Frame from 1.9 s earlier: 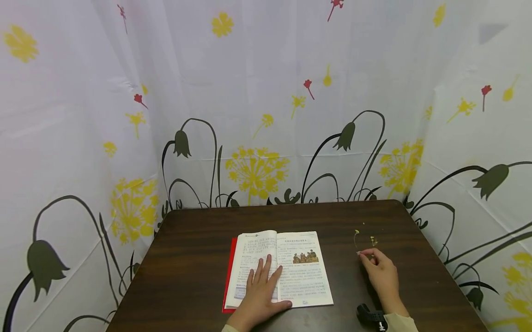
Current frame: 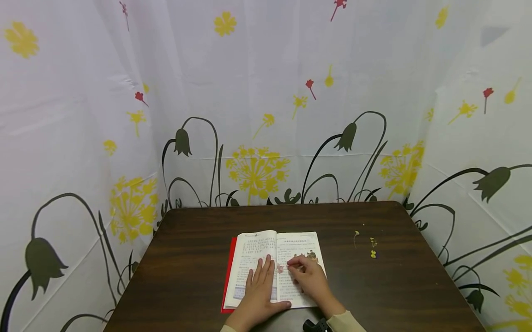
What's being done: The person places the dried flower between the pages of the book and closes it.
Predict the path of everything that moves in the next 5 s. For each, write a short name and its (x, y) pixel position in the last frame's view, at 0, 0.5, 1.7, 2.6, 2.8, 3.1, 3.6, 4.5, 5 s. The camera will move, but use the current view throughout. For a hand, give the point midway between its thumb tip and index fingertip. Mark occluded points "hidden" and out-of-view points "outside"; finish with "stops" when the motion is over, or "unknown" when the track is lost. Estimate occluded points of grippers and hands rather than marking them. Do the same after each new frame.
right hand: (277, 264) (277, 274) (307, 284) (309, 284) (309, 283) (308, 283) (310, 268) (310, 264) (292, 272)

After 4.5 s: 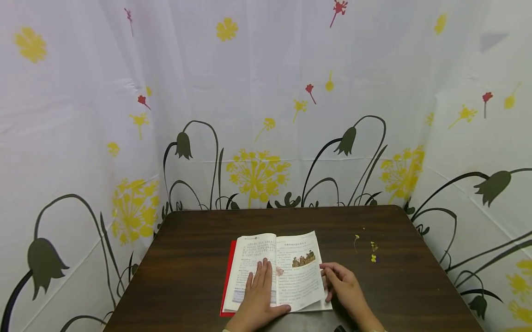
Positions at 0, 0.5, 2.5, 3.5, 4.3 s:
left hand: (271, 282) (267, 278) (238, 269) (273, 278) (274, 280)
right hand: (309, 267) (291, 275) (267, 301) (272, 301) (281, 299)

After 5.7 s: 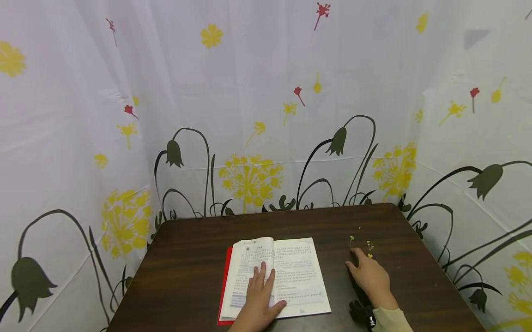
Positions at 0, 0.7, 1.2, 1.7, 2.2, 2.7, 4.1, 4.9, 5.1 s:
long-stemmed dried flower: (351, 241) (341, 255) (343, 254) (337, 250) (337, 246) (305, 259) (289, 276) (283, 278) (281, 277)
left hand: (270, 284) (271, 284) (274, 286) (274, 286) (274, 287) (274, 287) (275, 290) stops
right hand: (336, 254) (340, 260) (342, 261) (340, 255) (335, 254) (304, 268) (287, 279) (281, 284) (282, 286)

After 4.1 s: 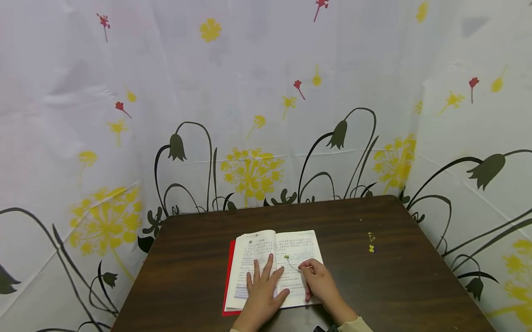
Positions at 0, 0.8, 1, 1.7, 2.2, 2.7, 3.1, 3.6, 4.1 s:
long-stemmed dried flower: (290, 263) (284, 265) (281, 264) (279, 259) stops
right hand: (288, 267) (282, 272) (283, 273) (309, 279) (309, 281) (306, 279) (308, 272) (303, 253) (287, 262)

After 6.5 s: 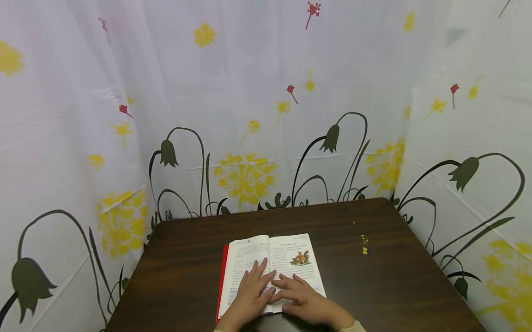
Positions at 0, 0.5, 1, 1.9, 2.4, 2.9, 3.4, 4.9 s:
small dried sprig with yellow buds: (364, 240) (364, 240) (364, 240) (364, 238) (362, 237) (361, 237) (364, 234) (308, 244)
right hand: (266, 302) (269, 299) (290, 278) (355, 243) (355, 241) (355, 244) (357, 236) (301, 246)

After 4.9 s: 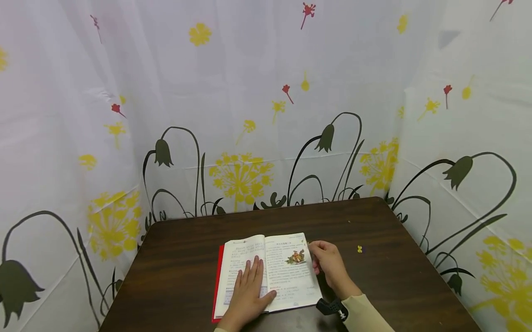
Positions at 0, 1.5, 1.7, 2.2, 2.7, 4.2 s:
small dried sprig with yellow buds: (304, 243) (271, 270) stops
right hand: (297, 245) (263, 266) (261, 266) (266, 271) (296, 281) (299, 272)

